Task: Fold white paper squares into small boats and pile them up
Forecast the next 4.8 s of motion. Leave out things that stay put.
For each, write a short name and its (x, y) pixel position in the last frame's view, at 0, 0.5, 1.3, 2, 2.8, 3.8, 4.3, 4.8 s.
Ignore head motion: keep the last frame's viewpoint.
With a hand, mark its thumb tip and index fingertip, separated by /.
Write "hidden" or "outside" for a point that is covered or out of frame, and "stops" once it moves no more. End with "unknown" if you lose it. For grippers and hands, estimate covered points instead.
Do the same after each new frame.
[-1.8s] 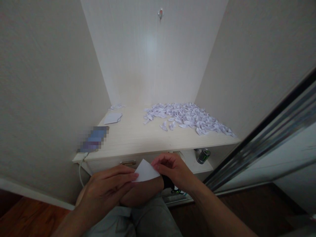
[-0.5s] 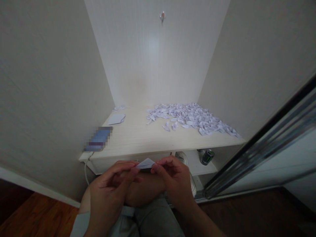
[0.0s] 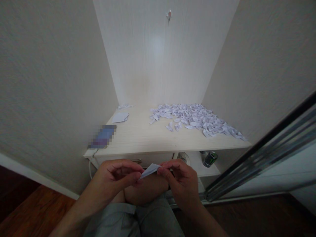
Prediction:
white folded paper: (150, 170) (147, 172) (146, 167) (144, 196) (140, 182) (137, 184) (136, 199) (136, 227)
left hand: (140, 174)/(142, 169) (139, 183)/(138, 186) (136, 166)/(139, 166) (127, 185)/(129, 193) (129, 183)/(128, 170) (125, 189)/(135, 184) (134, 215)/(138, 199) outside/(134, 227)
right hand: (160, 169)/(160, 168) (156, 170)/(157, 173) (155, 170)/(152, 170) (157, 188)/(158, 173) (148, 178)/(148, 177) (151, 175)/(137, 183) (150, 184)/(144, 194) (146, 200)/(147, 210)

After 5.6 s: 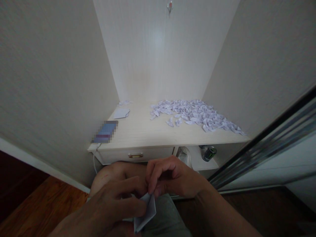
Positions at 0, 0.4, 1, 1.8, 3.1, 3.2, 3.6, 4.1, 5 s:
white folded paper: (146, 211) (146, 212) (137, 192) (143, 172) (147, 163) (146, 164) (146, 164) (148, 163) (152, 162)
left hand: outside/(143, 224) (144, 235)/(143, 209) (144, 199)/(134, 198) (142, 170)/(138, 165) (149, 162)/(147, 169) (148, 162)/(145, 172) (143, 162)/(142, 177) (149, 165)/(150, 178) (152, 165)/(150, 178)
right hand: (155, 198)/(155, 197) (154, 200)/(153, 183) (140, 205)/(138, 188) (144, 166)/(145, 161) (150, 159)/(151, 169) (151, 159)/(152, 169) (151, 160)/(153, 172) (153, 160)/(155, 173) (154, 160)/(155, 175)

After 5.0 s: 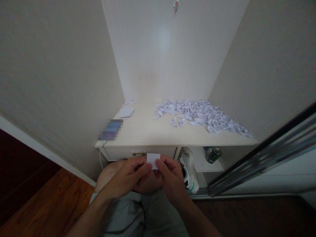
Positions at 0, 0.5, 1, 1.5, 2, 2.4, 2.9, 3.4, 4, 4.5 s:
white folded paper: (153, 161) (156, 143) (152, 131) (149, 126) (150, 128) stops
left hand: (153, 163)/(151, 175) (155, 144)/(152, 153) (153, 130)/(151, 132) (147, 127)/(148, 124) (149, 129)/(149, 125) (149, 131)/(150, 126) (150, 128)/(150, 126) stops
right hand: (155, 159)/(156, 172) (162, 146)/(165, 141) (155, 129)/(155, 130) (150, 129)/(149, 125) (151, 129)/(150, 126) (151, 127)/(150, 127) (153, 125)/(153, 127) (152, 127)/(152, 128) stops

